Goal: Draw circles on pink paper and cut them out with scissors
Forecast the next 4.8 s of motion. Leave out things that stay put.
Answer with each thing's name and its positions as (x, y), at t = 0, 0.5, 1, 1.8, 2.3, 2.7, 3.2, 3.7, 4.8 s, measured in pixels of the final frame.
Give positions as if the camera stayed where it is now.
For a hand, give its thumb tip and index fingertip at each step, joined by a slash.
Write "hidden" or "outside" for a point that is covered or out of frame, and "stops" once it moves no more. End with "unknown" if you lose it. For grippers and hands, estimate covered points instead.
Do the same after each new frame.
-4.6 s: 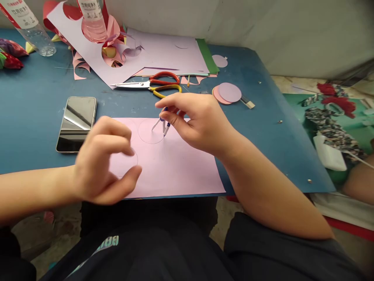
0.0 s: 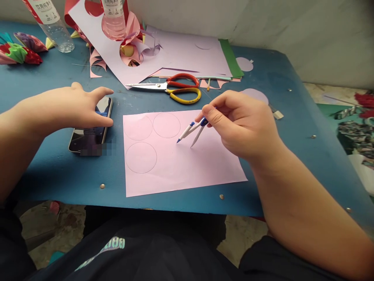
blue and white drawing compass: (198, 127) (198, 128) (202, 123) (193, 121) (179, 126) (179, 128) (179, 129) (180, 128) (175, 134)
pink paper sheet with drawn circles: (182, 151) (182, 151) (182, 151) (179, 141) (184, 141) (179, 141) stops
left hand: (115, 115)/(108, 91) (117, 116)/(105, 97) (140, 152)/(136, 115) (150, 159)/(152, 121) (155, 145)/(157, 144) (158, 140)/(156, 145) (157, 142)/(158, 145) (157, 140)/(157, 144) (156, 152)/(159, 140)
right hand: (194, 109)/(204, 120) (196, 107)/(207, 120) (200, 103)/(213, 115) (195, 101)/(203, 115) (173, 108)/(182, 121) (173, 109)/(183, 120) (175, 117)/(184, 124) (174, 116)/(183, 124) (176, 124)/(174, 129)

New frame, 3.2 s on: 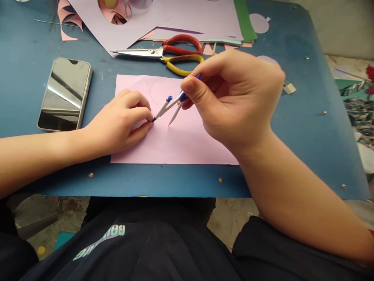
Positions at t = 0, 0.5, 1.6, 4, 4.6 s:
blue and white drawing compass: (175, 102) (176, 102) (171, 110) stops
clear plastic ruler: hidden hidden hidden (163, 152) (227, 186)
left hand: (149, 123)/(151, 127) (149, 121)/(150, 126) (149, 136)/(152, 122) (151, 120)/(154, 123) (150, 121)/(155, 124)
right hand: (170, 80)/(182, 96) (168, 81)/(180, 97) (172, 94)/(169, 104) (163, 153)/(173, 147) (222, 165)/(210, 182)

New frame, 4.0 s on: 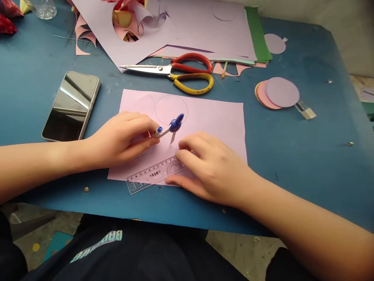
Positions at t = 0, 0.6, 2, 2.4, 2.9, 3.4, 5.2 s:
clear plastic ruler: (164, 171) (233, 230) (190, 155) (189, 155) (189, 155) (189, 155) (195, 156)
right hand: (164, 172)/(175, 166) (228, 198)/(213, 221) (184, 156)/(184, 159) stops

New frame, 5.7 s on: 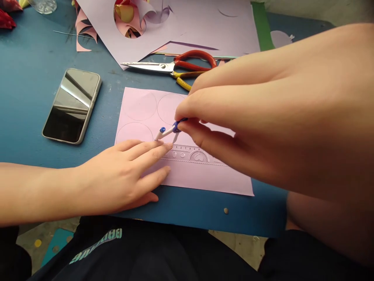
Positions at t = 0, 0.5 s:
clear plastic ruler: (199, 156) (217, 179)
left hand: (152, 185)/(162, 172) (168, 221)/(182, 199)

